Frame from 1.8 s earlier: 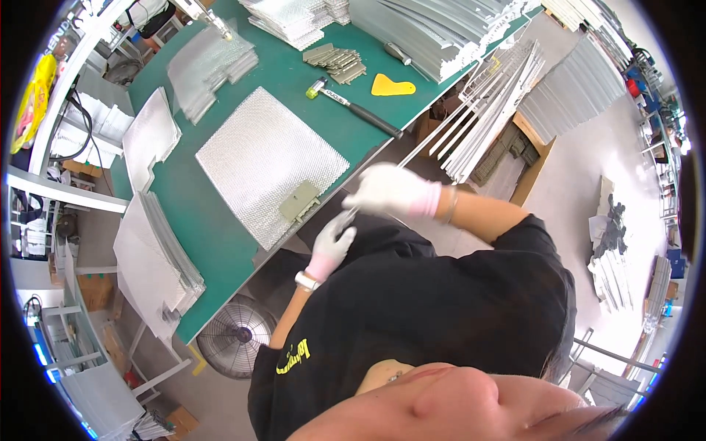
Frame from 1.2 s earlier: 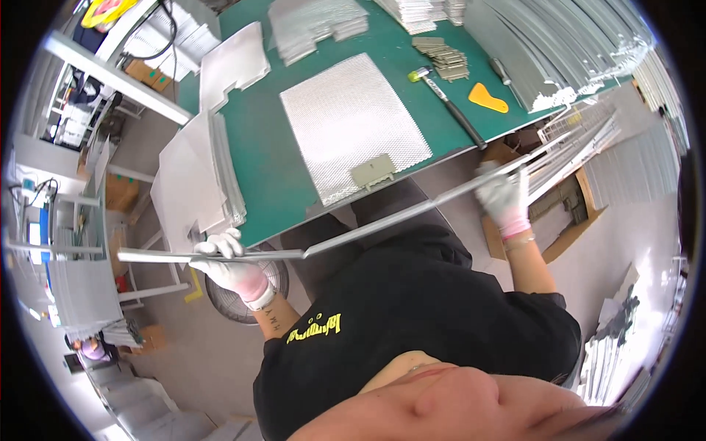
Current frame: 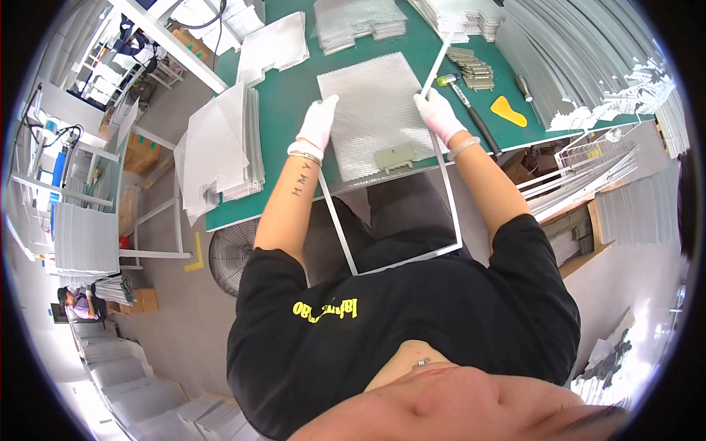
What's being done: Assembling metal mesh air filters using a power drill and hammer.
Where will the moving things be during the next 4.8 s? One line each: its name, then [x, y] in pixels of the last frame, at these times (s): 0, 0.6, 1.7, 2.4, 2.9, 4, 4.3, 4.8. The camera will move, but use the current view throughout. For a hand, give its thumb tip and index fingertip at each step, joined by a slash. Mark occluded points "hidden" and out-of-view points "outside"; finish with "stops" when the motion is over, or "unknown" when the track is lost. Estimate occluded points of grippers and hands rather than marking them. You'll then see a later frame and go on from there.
aluminum filter frame strip: [410, 260] [422, 262] [441, 265] [444, 264] [443, 264] [448, 261] [437, 263] [397, 263]
metal mesh sheet with latch: [375, 116] [388, 121] [366, 90] [365, 90] [363, 91] [360, 92] [352, 93] [306, 75]
left hand: [337, 99]/[329, 100] [416, 179]/[429, 182] [419, 113]/[418, 106] [413, 113]/[416, 108] [411, 112]/[417, 107] [339, 141]/[346, 135] [306, 142]/[313, 131] [275, 187]/[258, 156]
right hand: [413, 96]/[419, 96] [439, 135]/[449, 135] [441, 144]/[439, 125] [436, 149]/[435, 127] [435, 149]/[435, 127] [418, 105]/[419, 108] [414, 108]/[415, 108] [413, 110]/[411, 115]

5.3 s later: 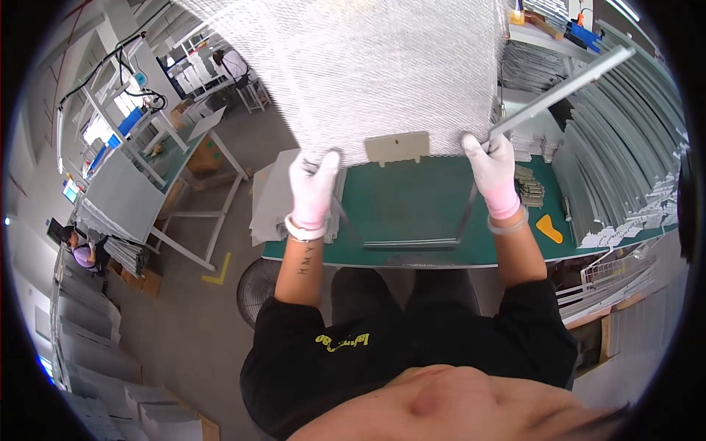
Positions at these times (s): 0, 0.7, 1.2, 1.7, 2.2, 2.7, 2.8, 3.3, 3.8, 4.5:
aluminum filter frame strip: [411, 243] [413, 236] [413, 242] [409, 232] [408, 232] [409, 222] [411, 228] [438, 230] [434, 220] [407, 191]
metal mesh sheet with latch: [381, 61] [400, 79] [404, 130] [408, 162] [409, 185] [415, 266] [418, 287] [420, 300] [418, 276] [413, 180]
left hand: [333, 153]/[329, 142] [356, 160]/[344, 171] [371, 210]/[368, 200] [358, 187]/[357, 177] [354, 190]/[353, 176] [371, 271]/[386, 252] [376, 268]/[390, 251] [420, 255]/[434, 243] [407, 229]/[414, 237] [362, 193]/[356, 186]
right hand: [458, 138]/[468, 150] [467, 149]/[482, 166] [457, 197]/[456, 188] [473, 168]/[470, 162] [479, 165]/[475, 153] [503, 253]/[511, 260] [500, 303]/[511, 284] [507, 318]/[509, 301] [501, 275]/[503, 266] [491, 164]/[520, 132]

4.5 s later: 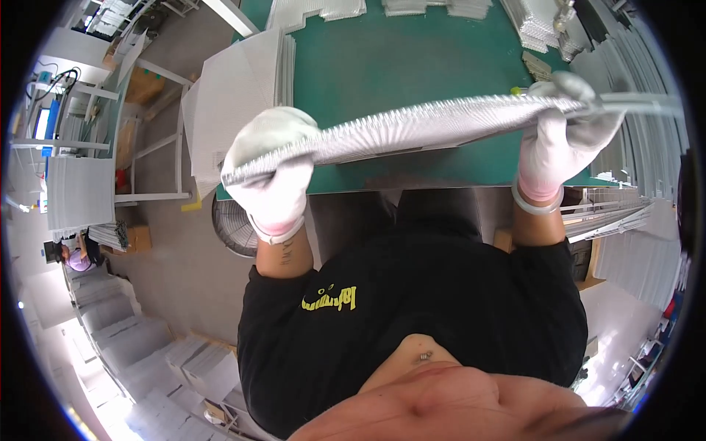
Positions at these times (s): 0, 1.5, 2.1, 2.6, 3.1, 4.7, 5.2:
aluminum filter frame strip: [397, 154] [366, 190] [387, 179] [361, 60] [376, 51] stops
metal mesh sheet with latch: [408, 130] [366, 114] [397, 106] [361, 66] [381, 63] stops
black-handled hammer with yellow-green head: [518, 93] [518, 93] [518, 93] [544, 132] [655, 126] [525, 147] [525, 147]
left hand: [311, 167]/[299, 141] [282, 73]/[248, 52] [267, 71]/[247, 52] [488, 100]/[518, 93] [516, 82]/[512, 24] [519, 80]/[502, 82] [517, 78]/[506, 71]
right hand: [548, 107]/[602, 73] [445, 64]/[382, 35] [563, 61]/[557, 29] [545, 148]/[546, 131] [619, 164]/[635, 117] unknown

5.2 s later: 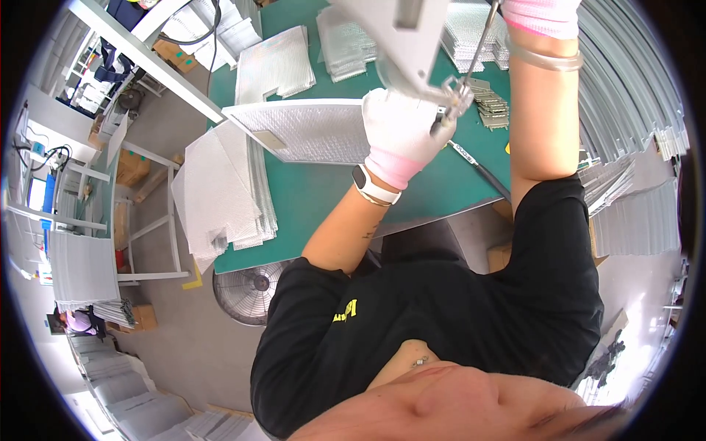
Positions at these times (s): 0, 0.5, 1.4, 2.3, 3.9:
aluminum filter frame strip: [318, 121] [315, 124] [323, 116] hidden [425, 220]
metal mesh sheet with latch: [323, 132] [321, 134] [329, 126] hidden [420, 244]
power drill with gray screw feeder: hidden hidden [424, 18] [383, 52] [419, 88]
left hand: [445, 109]/[434, 106] [442, 113]/[437, 108] [442, 111]/[440, 102] [435, 126]/[424, 119] [402, 206]/[389, 205]

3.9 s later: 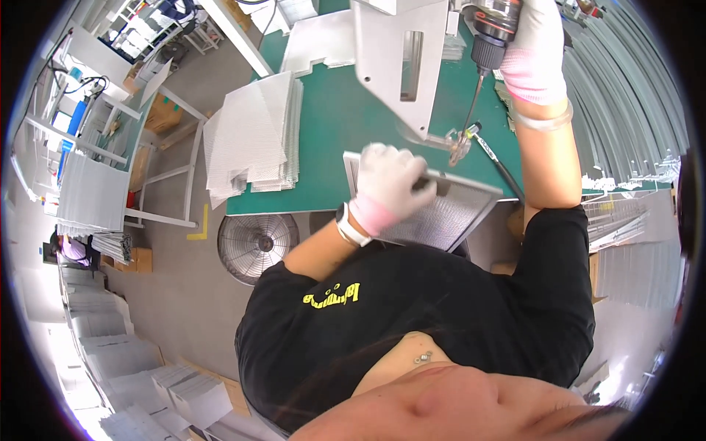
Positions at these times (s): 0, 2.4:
aluminum filter frame strip: [441, 193] [408, 155]
metal mesh sheet with latch: [432, 215] [405, 161]
left hand: [422, 175]/[410, 171] [419, 81]/[401, 77]

